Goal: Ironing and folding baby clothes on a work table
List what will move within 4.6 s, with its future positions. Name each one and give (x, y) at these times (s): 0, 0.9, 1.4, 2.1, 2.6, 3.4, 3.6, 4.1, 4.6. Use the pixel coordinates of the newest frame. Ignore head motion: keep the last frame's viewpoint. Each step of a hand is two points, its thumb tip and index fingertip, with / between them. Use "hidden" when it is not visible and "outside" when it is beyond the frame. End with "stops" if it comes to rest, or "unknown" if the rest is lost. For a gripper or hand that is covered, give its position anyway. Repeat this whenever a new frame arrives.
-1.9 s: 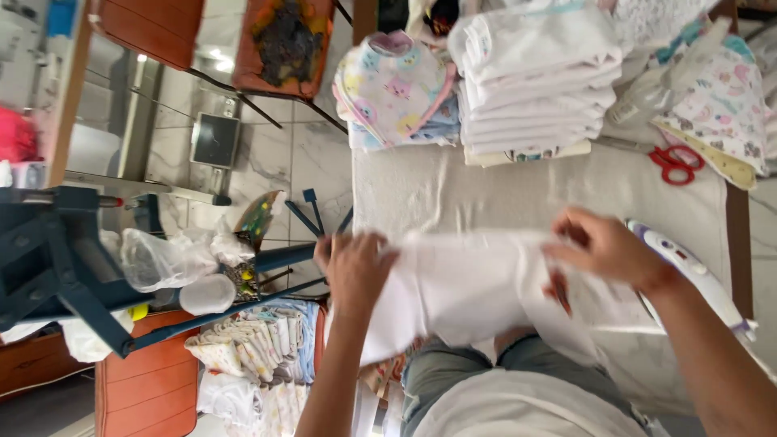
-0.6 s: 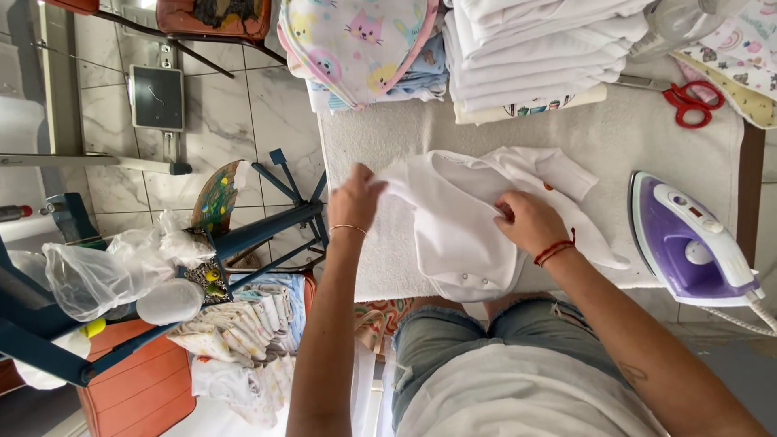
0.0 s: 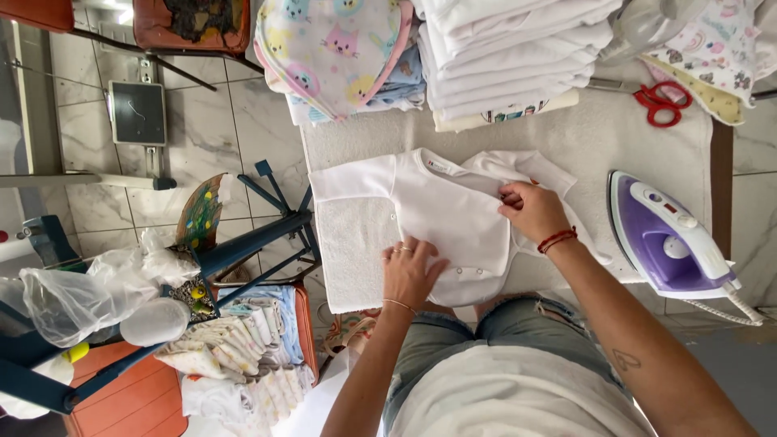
left hand: (446, 262)/(432, 254) (455, 284)/(450, 275) (476, 290)/(474, 270) (455, 267)/(465, 268) (419, 255)/(418, 259) (418, 212)/(420, 210) (416, 189)/(422, 190) (448, 175)/(449, 160) (443, 181)/(441, 176)
right hand: (502, 210)/(500, 193) (501, 196)/(514, 189) (548, 224)/(561, 210) (535, 240)/(528, 236) (531, 190)/(525, 163) (533, 174)/(525, 160) (460, 170)/(456, 166) (457, 163)/(457, 159) (501, 211)/(513, 225)

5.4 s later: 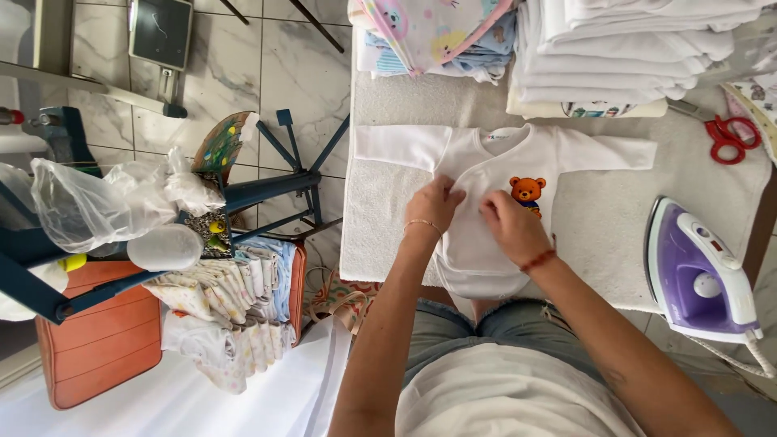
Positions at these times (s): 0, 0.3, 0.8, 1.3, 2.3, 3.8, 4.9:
left hand: (463, 196)/(453, 189) (449, 206)/(440, 203) (433, 200)/(424, 196) (433, 199)/(432, 200) (430, 203)/(427, 199) (473, 281)/(481, 273) (467, 285)/(485, 273)
right hand: (482, 207)/(484, 205) (501, 254)/(509, 259) (457, 201)/(459, 203) (440, 192)/(441, 191) (435, 182)/(437, 178) (441, 192)/(441, 188) (468, 224)/(467, 219)

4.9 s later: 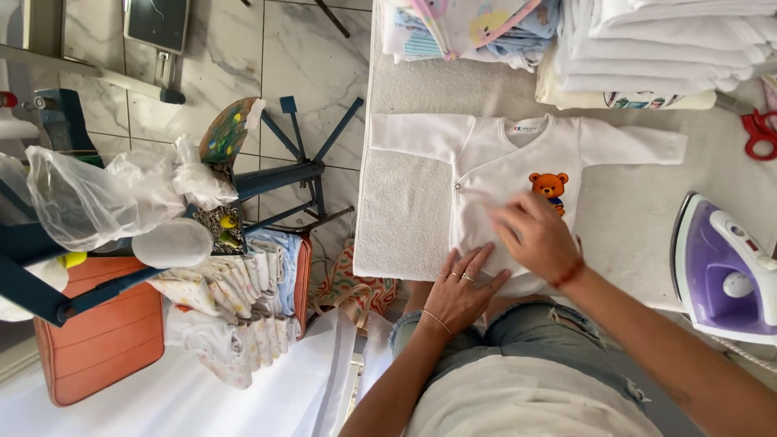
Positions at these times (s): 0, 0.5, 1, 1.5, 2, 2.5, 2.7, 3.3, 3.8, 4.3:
left hand: (489, 285)/(509, 273) (491, 292)/(502, 287) (488, 292)/(497, 289) (485, 294)/(495, 291) (482, 284)/(493, 283) (482, 247)/(502, 244) (496, 265)/(499, 268) (488, 297)/(494, 296) (506, 286)/(512, 282) (518, 296)/(511, 293)
right hand: (492, 221)/(491, 215) (515, 280)/(527, 281) (533, 265)/(545, 283) (537, 258)/(528, 262) (531, 298)/(533, 296) (537, 290)/(533, 276) (534, 279)/(536, 267) (521, 307)/(523, 289) (524, 290)/(525, 277) (528, 292)/(528, 288)

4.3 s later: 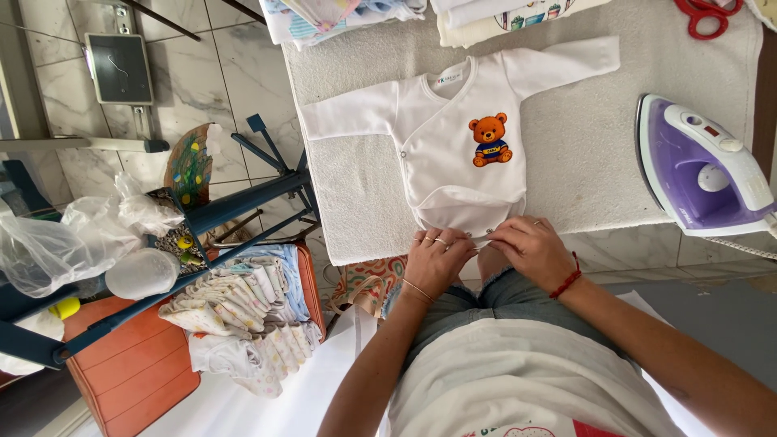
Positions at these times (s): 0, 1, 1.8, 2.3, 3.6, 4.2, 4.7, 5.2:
white baby bodysuit with teddy bear print: (463, 151) (467, 148) (472, 160) (466, 163) (467, 173) (457, 172) (458, 161) (458, 159)
left hand: (477, 248)/(472, 246) (473, 239)/(457, 233) (468, 237)/(450, 237) (373, 113)/(349, 96) (354, 282)/(350, 279) (331, 275)/(348, 274) (483, 273)/(465, 253) (453, 245)/(429, 206)
right hand: (491, 242)/(490, 238) (492, 232)/(499, 225) (521, 234)/(529, 234) (584, 57)/(598, 56) (594, 191)/(599, 181) (449, 146)/(455, 143) (499, 190)/(483, 205) (509, 206)/(508, 190)

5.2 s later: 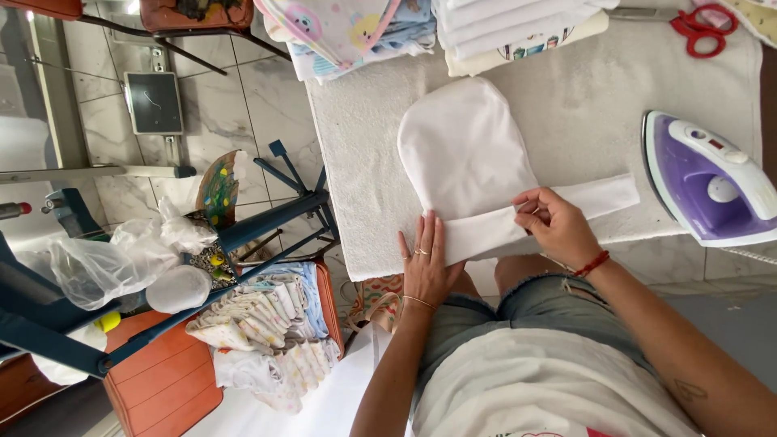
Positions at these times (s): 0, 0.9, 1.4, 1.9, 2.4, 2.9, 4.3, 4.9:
left hand: (465, 256)/(441, 219) (466, 246)/(446, 234) (494, 296)/(488, 293) (503, 229)/(509, 227) (471, 244)/(470, 242) (507, 251)/(504, 213) (438, 152)/(414, 160) (405, 160)/(427, 160)
right hand: (520, 217)/(518, 201) (517, 218)/(521, 214) (554, 221)/(557, 210) (574, 211)/(589, 221) (537, 242)/(527, 236) (508, 242)/(501, 207) (478, 132)/(496, 125) (505, 133)/(497, 138)

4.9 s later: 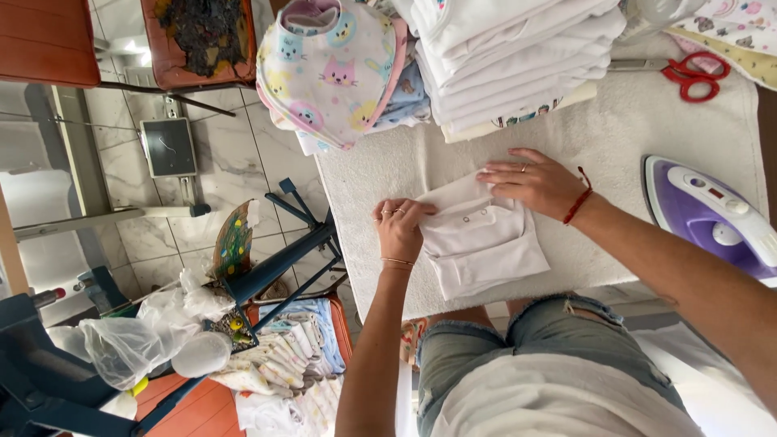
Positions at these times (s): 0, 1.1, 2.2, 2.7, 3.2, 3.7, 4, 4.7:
left hand: (411, 214)/(432, 213) (435, 274)/(452, 250) (417, 206)/(428, 207) (417, 213)/(427, 205) (413, 216)/(422, 208) (427, 238)/(444, 225) (403, 203)/(400, 195) (435, 245)/(449, 211)
right hand: (505, 187)/(498, 192) (521, 233)/(499, 225) (505, 182)/(489, 188) (508, 176)/(491, 175) (498, 164)/(500, 162) (512, 199)/(507, 194) (498, 181)/(492, 168) (505, 215)/(479, 211)

